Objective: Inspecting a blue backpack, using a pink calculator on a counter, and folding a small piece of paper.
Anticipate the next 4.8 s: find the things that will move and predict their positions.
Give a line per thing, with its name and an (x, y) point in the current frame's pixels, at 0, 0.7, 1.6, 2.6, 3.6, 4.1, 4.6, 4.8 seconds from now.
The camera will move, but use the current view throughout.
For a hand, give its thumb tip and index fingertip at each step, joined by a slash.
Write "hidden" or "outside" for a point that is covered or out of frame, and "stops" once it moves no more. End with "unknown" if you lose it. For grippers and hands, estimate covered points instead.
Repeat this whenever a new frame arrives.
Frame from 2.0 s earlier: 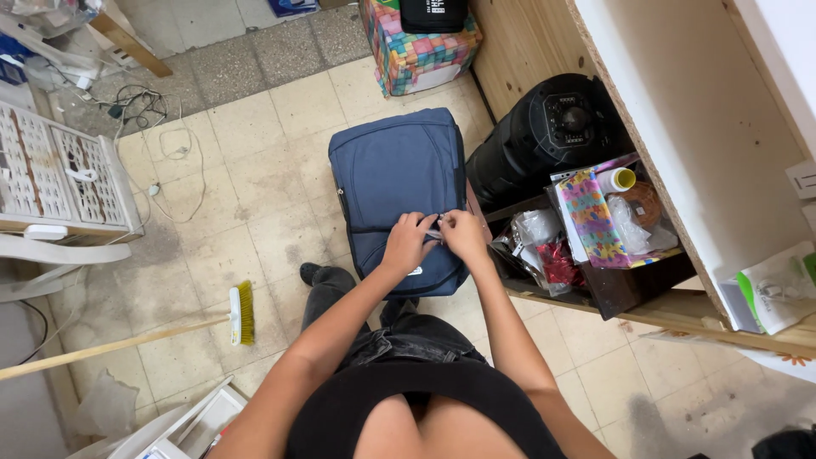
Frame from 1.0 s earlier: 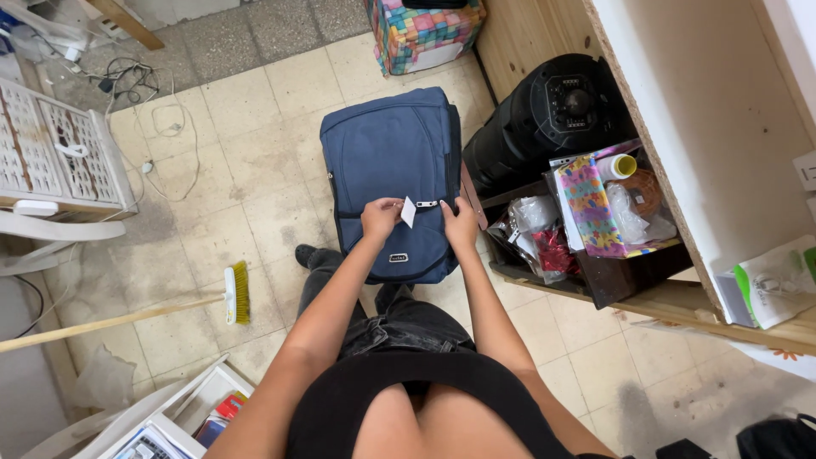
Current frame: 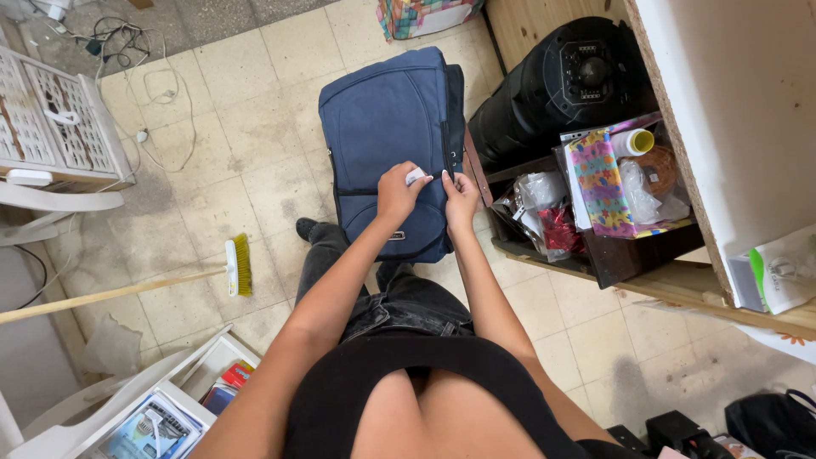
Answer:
blue backpack: (389, 150) (422, 150) (427, 150) (417, 98) (425, 257) (428, 213) (454, 191) (458, 185)
left hand: (430, 177)/(422, 177) (417, 186)/(413, 181) (376, 202)/(370, 162) (328, 143)/(314, 72) (419, 206)/(417, 199) (396, 148)/(399, 162) (401, 141)/(409, 161) (395, 148)/(382, 178)
right hand: (446, 170)/(444, 176) (493, 167)/(492, 169) (469, 192)/(498, 183) (458, 256)/(489, 129) (458, 195)/(456, 175) (436, 193)/(501, 119) (481, 176)/(502, 162) (495, 162)/(517, 141)

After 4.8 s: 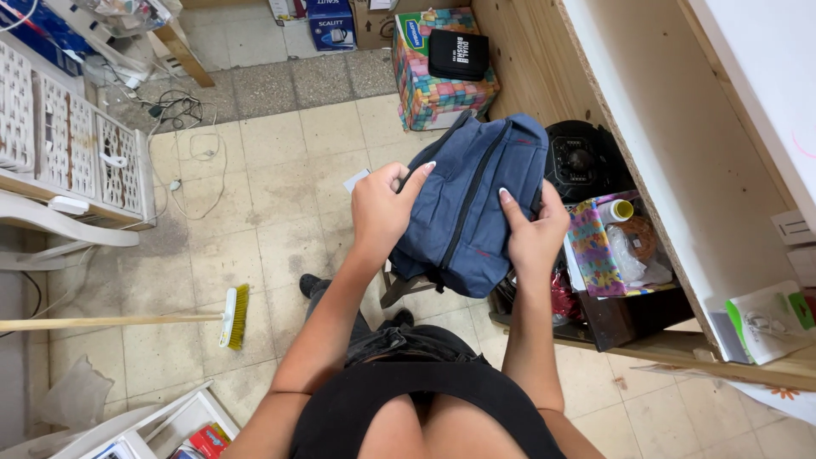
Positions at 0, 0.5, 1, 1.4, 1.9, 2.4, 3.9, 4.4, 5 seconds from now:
blue backpack: (472, 204) (462, 211) (470, 227) (494, 234) (498, 254) (482, 271) outside outside outside
left hand: (425, 169)/(411, 194) (404, 158)/(407, 188) (445, 190)/(454, 184) (483, 208)/(501, 203) (484, 195)/(485, 204) (462, 169)/(447, 184) outside outside outside
right hand: (502, 189)/(519, 173) (508, 180)/(519, 169) (520, 192)/(522, 185) (550, 201)/(548, 197) (567, 229)/(567, 224) (595, 307)/(603, 304) outside outside outside

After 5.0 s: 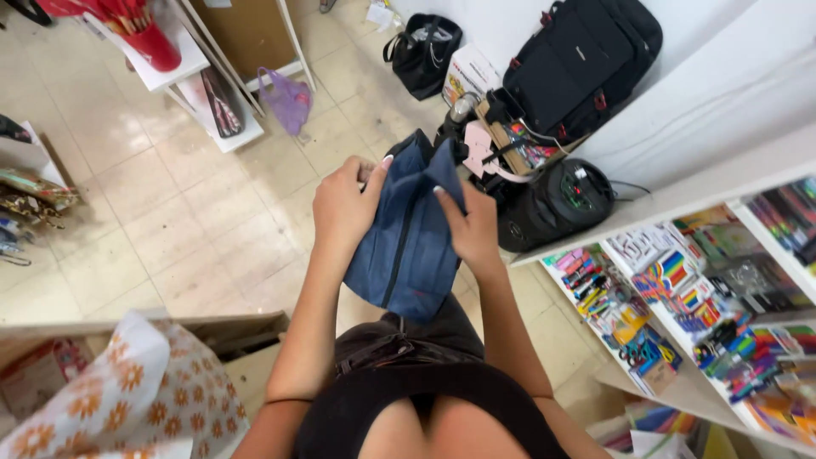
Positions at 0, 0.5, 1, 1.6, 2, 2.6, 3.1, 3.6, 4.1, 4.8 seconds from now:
blue backpack: (408, 232) (432, 65) outside outside outside outside outside outside outside outside
left hand: (389, 163)/(375, 180) (384, 4)/(379, 30) outside outside outside outside outside outside outside outside
right hand: (440, 187)/(442, 197) (460, 16)/(468, 31) outside outside outside outside outside outside outside outside

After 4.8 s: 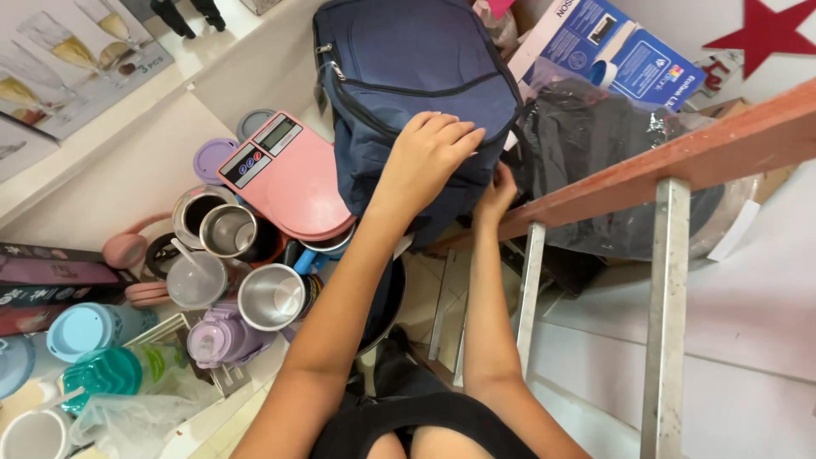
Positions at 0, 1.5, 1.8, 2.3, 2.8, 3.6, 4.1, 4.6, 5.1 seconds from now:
blue backpack: (414, 102) (412, 125) (412, 125) hidden hidden hidden hidden hidden hidden
left hand: (463, 148)/(480, 134) outside outside outside outside outside outside unknown
right hand: (488, 166)/(487, 159) outside outside outside outside outside outside unknown

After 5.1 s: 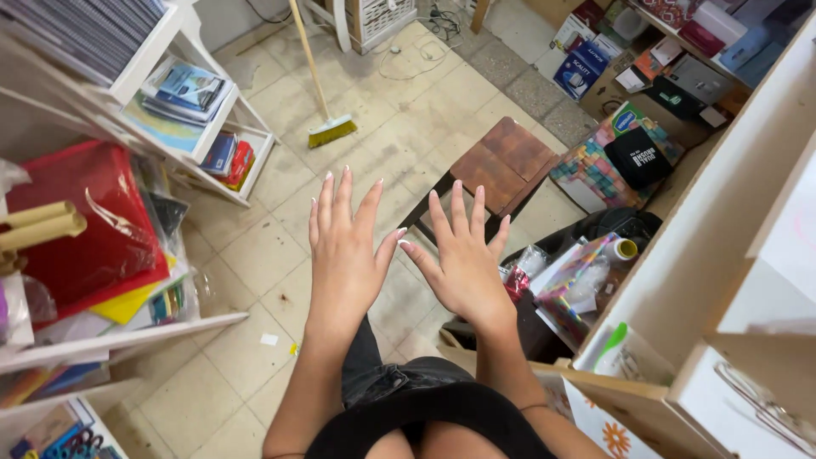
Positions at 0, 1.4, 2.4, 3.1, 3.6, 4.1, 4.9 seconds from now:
left hand: (402, 232)/(379, 186) outside outside outside outside outside (518, 143)/(542, 157)
right hand: (401, 242)/(431, 196) outside outside outside outside outside (517, 143)/(529, 168)

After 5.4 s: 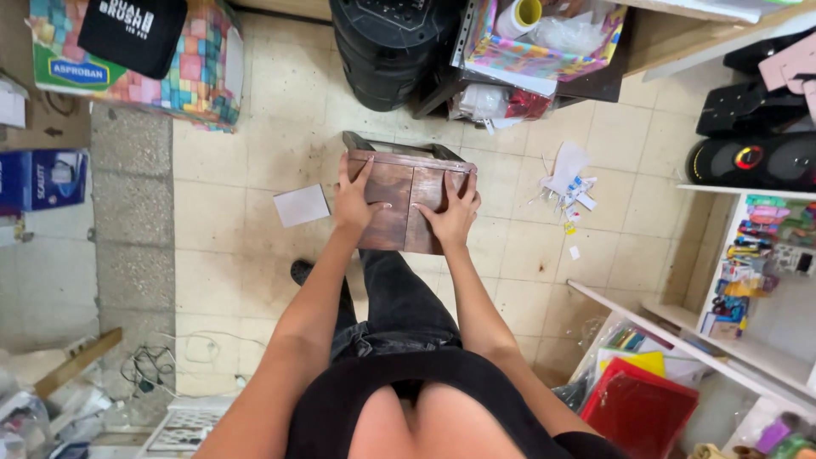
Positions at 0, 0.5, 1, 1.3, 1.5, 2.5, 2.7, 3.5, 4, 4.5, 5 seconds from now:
brown wooden stool: (408, 204) (340, 211) (173, 293) (81, 344) (38, 348) outside stops
left hand: (387, 209)/(371, 159) (315, 227)/(276, 185) (141, 328)/(74, 320) (43, 390)/outside outside outside outside outside outside (82, 353)/(29, 321) (185, 310)/(146, 276)
right hand: (416, 208)/(447, 172) (349, 204)/(362, 162) (158, 277)/(133, 237) (45, 324)/(4, 294) outside outside outside outside outside (136, 327)/(156, 294) (221, 302)/(237, 266)

